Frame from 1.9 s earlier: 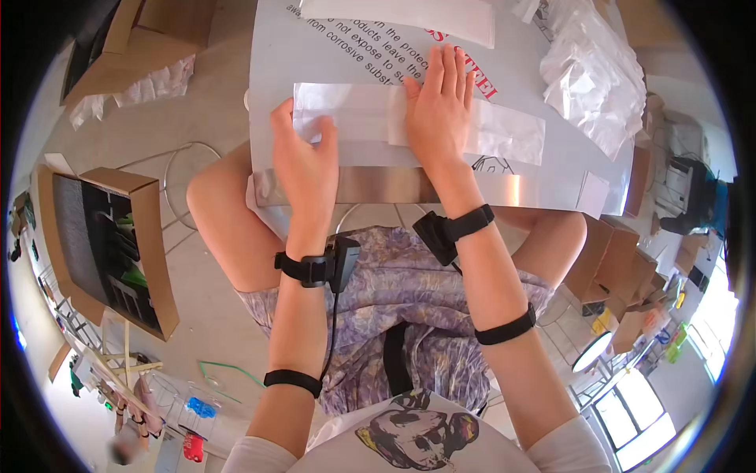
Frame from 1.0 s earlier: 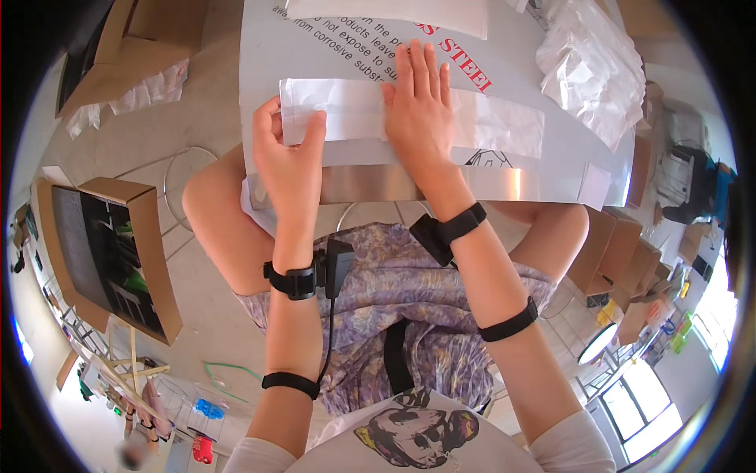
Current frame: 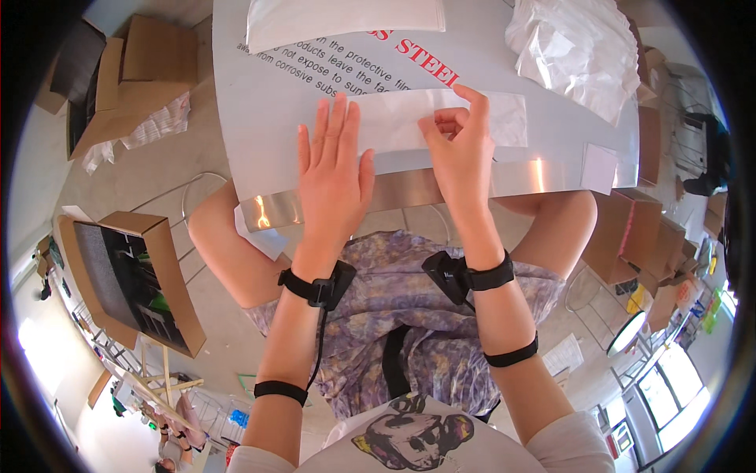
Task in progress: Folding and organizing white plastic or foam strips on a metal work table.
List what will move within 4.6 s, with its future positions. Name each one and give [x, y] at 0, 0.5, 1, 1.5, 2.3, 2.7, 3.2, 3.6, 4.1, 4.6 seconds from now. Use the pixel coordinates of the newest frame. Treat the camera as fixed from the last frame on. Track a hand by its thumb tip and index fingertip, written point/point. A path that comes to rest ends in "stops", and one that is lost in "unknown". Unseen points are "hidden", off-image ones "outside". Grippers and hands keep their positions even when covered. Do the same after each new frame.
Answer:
white translucent plastic strip: [428, 118] [431, 118] [428, 117] [424, 115] [429, 115] [441, 118] [453, 120] [444, 120] stops
left hand: [361, 152]/[351, 107] [395, 159]/[376, 108] [400, 171]/[397, 122] [396, 183]/[407, 145] [404, 151]/[373, 102] [392, 152]/[362, 104] [394, 137]/[362, 91] [255, 39]/[244, 45] [264, 34]/[258, 41] [257, 43]/[252, 44]
right hand: [427, 121]/[455, 94] [435, 125]/[466, 88] [439, 125]/[468, 87] [443, 124]/[474, 86] [449, 117]/[480, 82] [461, 102]/[440, 82] [461, 105]/[443, 85] [496, 257]/[487, 223] [520, 308]/[515, 276] [496, 320]/[497, 288]

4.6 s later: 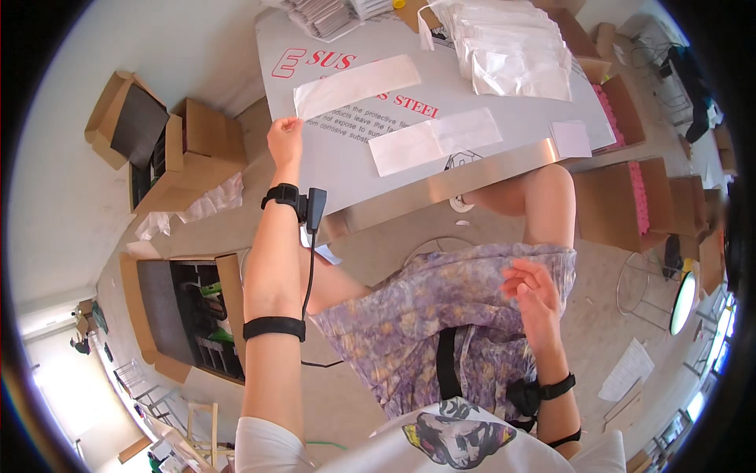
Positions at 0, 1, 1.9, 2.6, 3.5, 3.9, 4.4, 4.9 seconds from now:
white translucent plastic strip: [357, 82] [350, 93] [378, 351] [383, 349] [388, 314] [383, 309] [382, 302] [386, 295]
left hand: [297, 120]/[294, 122] [293, 129]/[288, 130] [353, 405]/[343, 379] [342, 385]/[326, 362] [411, 332]/[410, 323] [409, 331]/[405, 324] [406, 320]/[406, 312] [415, 309]/[411, 305]
right hand: [524, 283]/[518, 259] [575, 272]/[561, 255] [387, 296]/[399, 280] [426, 315]/[420, 316] [435, 335]/[424, 317] [423, 335]/[414, 315] [422, 320]/[413, 302] [425, 312]/[414, 296]

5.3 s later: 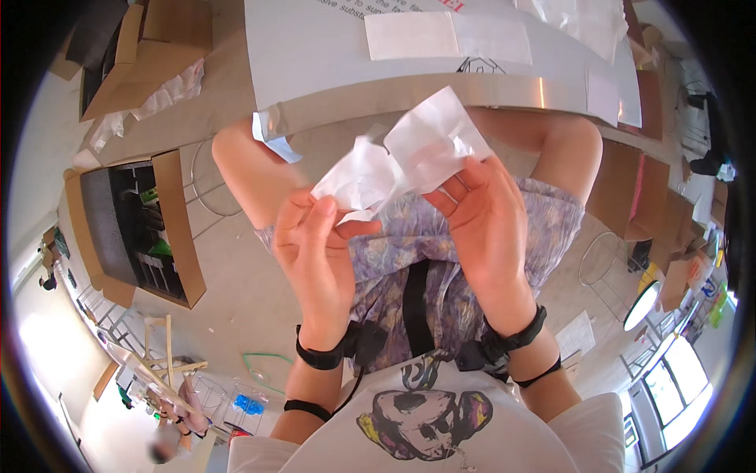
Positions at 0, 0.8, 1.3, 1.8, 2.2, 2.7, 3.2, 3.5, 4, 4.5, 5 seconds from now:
white translucent plastic strip: [451, 35] [451, 35] [451, 35] [451, 35] [451, 35] [451, 35] [451, 35] [451, 35] [464, 49] [466, 41] [453, 13]
white translucent plastic strip: [399, 160] [366, 18] [372, 42] [376, 41] [370, 43] [370, 44] [369, 44] [369, 44] [368, 37] [373, 42] [347, 11]
left hand: [326, 204]/[331, 192] [298, 49]/[307, 53] [284, 58]/[267, 65] [285, 66]/[273, 68] [288, 70]/[268, 67] [292, 70]/[271, 66] [291, 69]/[269, 64] [291, 68]/[267, 61] [431, 68]/[426, 26] [465, 83]/[449, 33] [427, 19]/[415, 16]
right hand: [472, 160]/[455, 150] [439, 44]/[432, 34] [451, 46]/[460, 41] [453, 54]/[469, 35] [450, 58]/[473, 37] [453, 57]/[476, 35] [454, 58]/[477, 36] [454, 62]/[477, 37] [523, 61]/[540, 67] [527, 55]/[532, 60] [471, 31]/[488, 17]

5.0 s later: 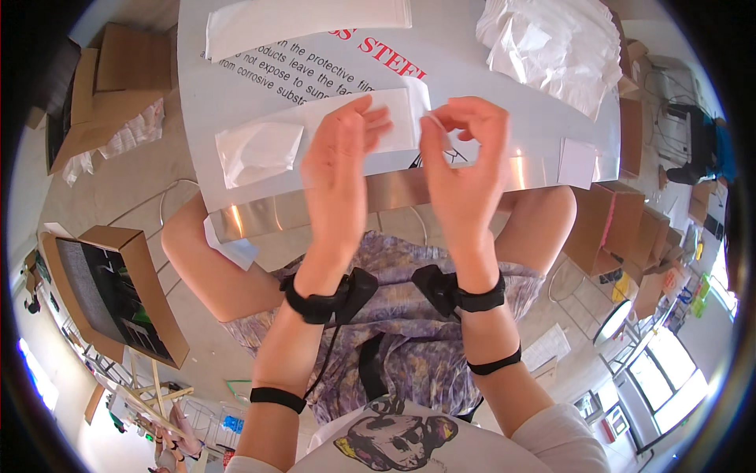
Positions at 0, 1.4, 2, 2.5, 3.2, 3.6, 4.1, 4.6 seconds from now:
white translucent plastic strip: [404, 116] [370, 121] [360, 123] [361, 123] [350, 128] [350, 128] hidden hidden
white translucent plastic strip: [305, 137] [305, 137] [305, 137] [305, 137] [277, 141] [261, 136] [316, 113] [392, 115]
left hand: [373, 120]/[363, 97] [333, 121]/[326, 124] [325, 131]/[317, 126] [355, 162]/[349, 121] [254, 166]/[245, 158] [242, 169]/[228, 152] [269, 180]/[218, 139] [297, 154]/[302, 147]
right hand: [428, 122]/[451, 106] [493, 102]/[469, 58] [456, 95]/[437, 59] [460, 93]/[442, 58] [290, 177]/[291, 115] [286, 139]/[276, 109] [381, 77]/[357, 62] [497, 109]/[483, 90]

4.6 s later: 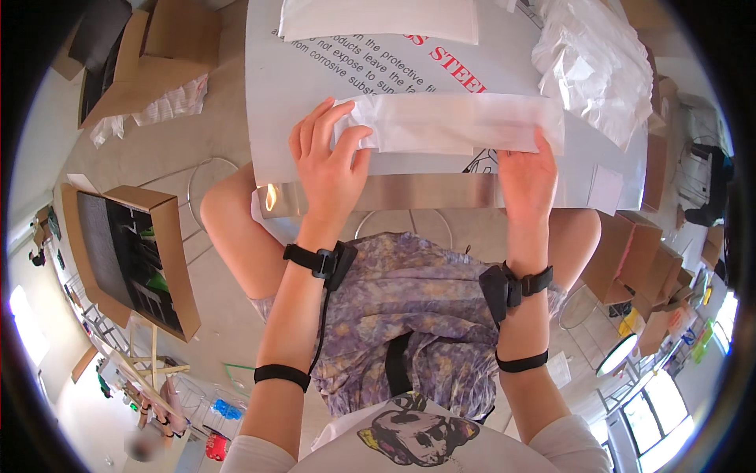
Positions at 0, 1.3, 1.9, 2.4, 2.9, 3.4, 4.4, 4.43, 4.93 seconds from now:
white translucent plastic strip: [449, 123] [447, 126] [439, 126] [393, 123] [391, 125] [398, 124] [423, 121] [424, 119] [457, 125]
left hand: [355, 145]/[364, 138] [353, 145]/[368, 129] [352, 142]/[356, 127] [318, 134]/[299, 129] [319, 134]/[302, 130] [319, 132]/[303, 130] [391, 138]/[376, 136] [400, 140]/[388, 137] [396, 164]/[389, 120]
right hand: [541, 131]/[530, 112] [539, 155]/[558, 142] [389, 84]/[405, 49] [405, 92]/[397, 78] [410, 102]/[399, 82] [391, 105]/[402, 68] [422, 128]/[443, 105] [423, 128]/[445, 106] [467, 130]/[492, 104]

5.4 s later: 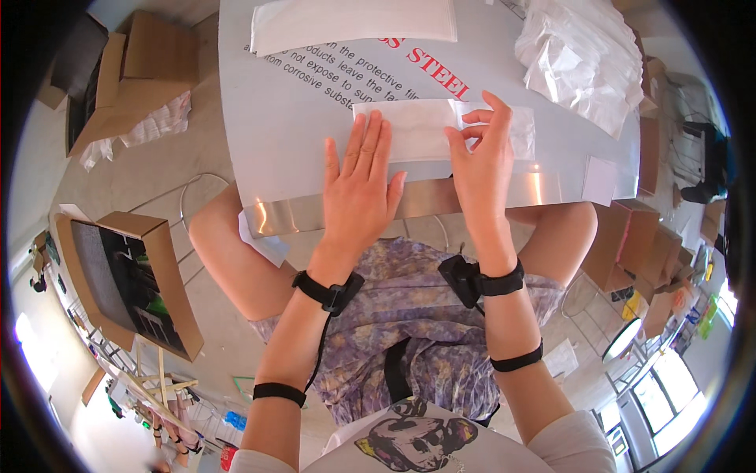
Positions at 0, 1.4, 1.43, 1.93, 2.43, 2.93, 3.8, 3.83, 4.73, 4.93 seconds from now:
left hand: [398, 173]/[384, 124] [379, 156]/[341, 113] [388, 157]/[353, 111] [360, 162]/[324, 121] [436, 191]/[418, 134] [435, 189]/[407, 131] [423, 168]/[393, 113] [423, 168]/[393, 113] [413, 155]/[365, 103] [404, 154]/[350, 104]
right hand: [453, 132]/[482, 97] [453, 99]/[429, 82] [454, 99]/[429, 82] [461, 99]/[437, 82] [473, 126]/[489, 114] [470, 125]/[489, 111] [468, 129]/[484, 113] [468, 129]/[484, 113] [478, 95]/[442, 77] [473, 92]/[438, 76]

